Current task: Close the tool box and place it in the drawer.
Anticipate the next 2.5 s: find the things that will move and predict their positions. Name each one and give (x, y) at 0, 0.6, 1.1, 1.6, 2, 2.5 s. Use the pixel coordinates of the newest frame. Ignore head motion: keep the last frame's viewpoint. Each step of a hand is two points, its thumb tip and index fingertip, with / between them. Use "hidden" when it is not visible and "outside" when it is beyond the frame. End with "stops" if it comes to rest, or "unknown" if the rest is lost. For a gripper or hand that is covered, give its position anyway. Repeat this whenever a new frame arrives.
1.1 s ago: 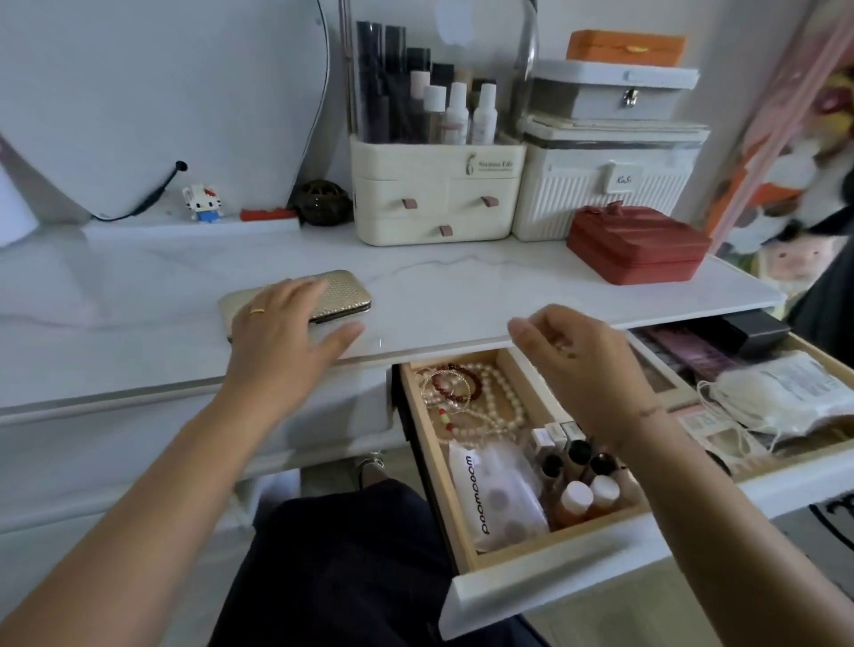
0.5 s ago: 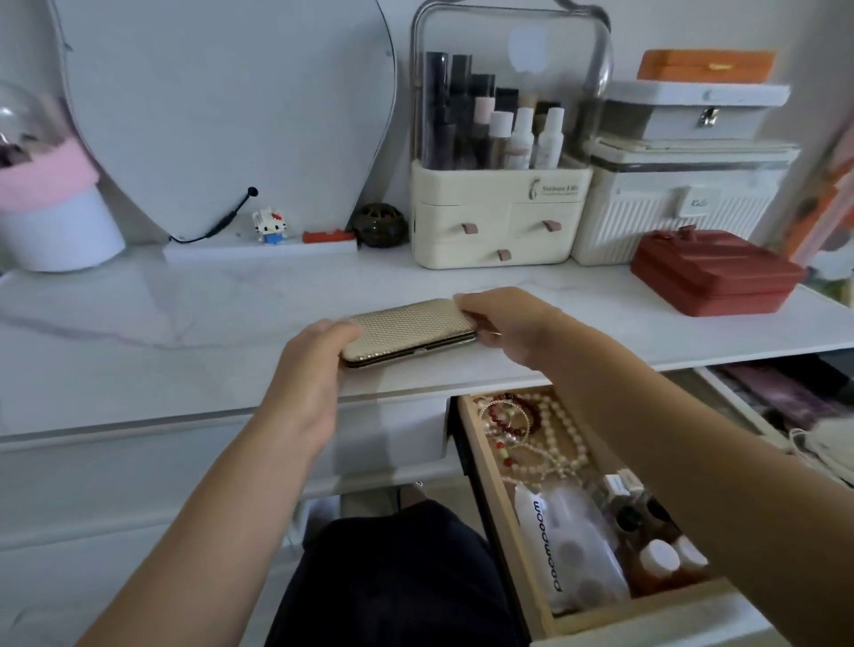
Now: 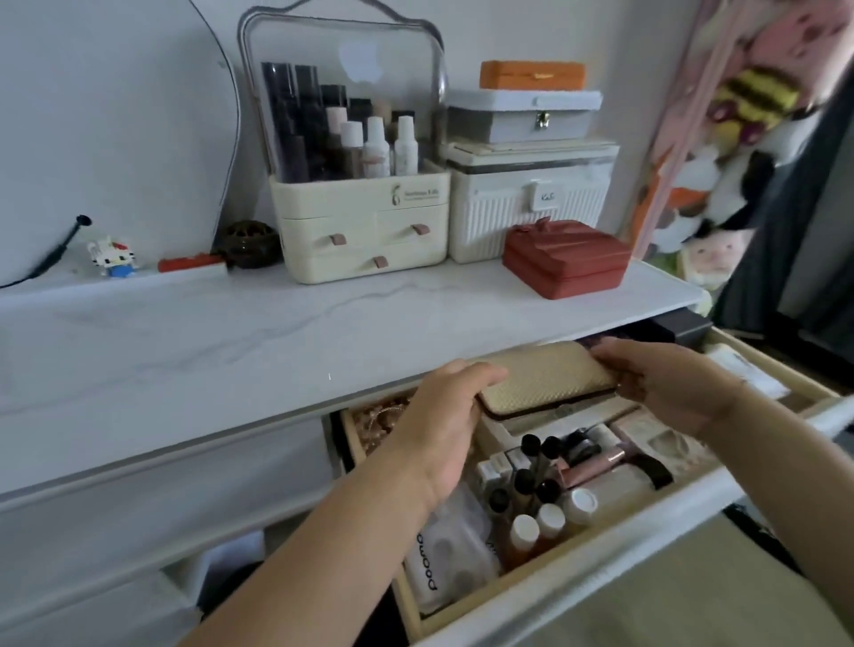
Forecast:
gold textured tool case: (544, 378) (551, 383) (557, 392) (557, 392) hidden hidden
white-fronted wooden drawer: (600, 474) (600, 474) (601, 486) (548, 432) (490, 401) (470, 408)
left hand: (513, 371)/(513, 369) (551, 370)/(522, 364) (603, 585)/(559, 408) (501, 462)/(479, 347) (401, 411)/(401, 359) (369, 409)/(358, 373)
right hand: (596, 346)/(584, 352) (591, 351)/(581, 358) (637, 557)/(572, 430) (548, 447)/(561, 361) (496, 374)/(519, 321) (498, 372)/(522, 328)

